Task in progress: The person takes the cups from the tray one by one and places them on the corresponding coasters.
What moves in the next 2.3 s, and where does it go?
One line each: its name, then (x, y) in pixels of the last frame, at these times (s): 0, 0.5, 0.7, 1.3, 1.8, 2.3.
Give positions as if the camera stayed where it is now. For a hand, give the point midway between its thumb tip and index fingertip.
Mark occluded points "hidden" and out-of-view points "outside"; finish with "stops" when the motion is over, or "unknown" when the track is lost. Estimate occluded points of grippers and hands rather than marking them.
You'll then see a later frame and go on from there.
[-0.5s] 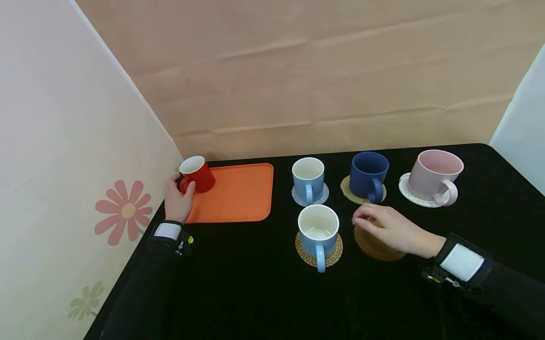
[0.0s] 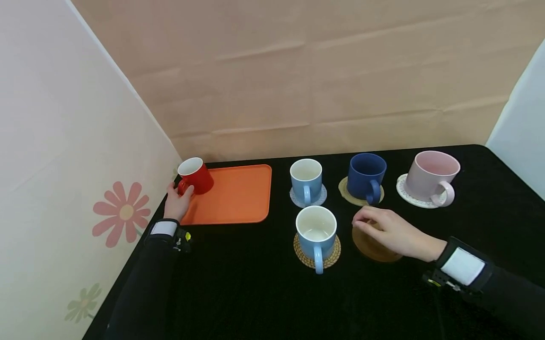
red mug with white interior: (196, 177) (196, 178) (196, 180) (203, 185) (221, 191) (228, 193)
left hand: (181, 185) (188, 189) (194, 189) (217, 189) (241, 197) (250, 198)

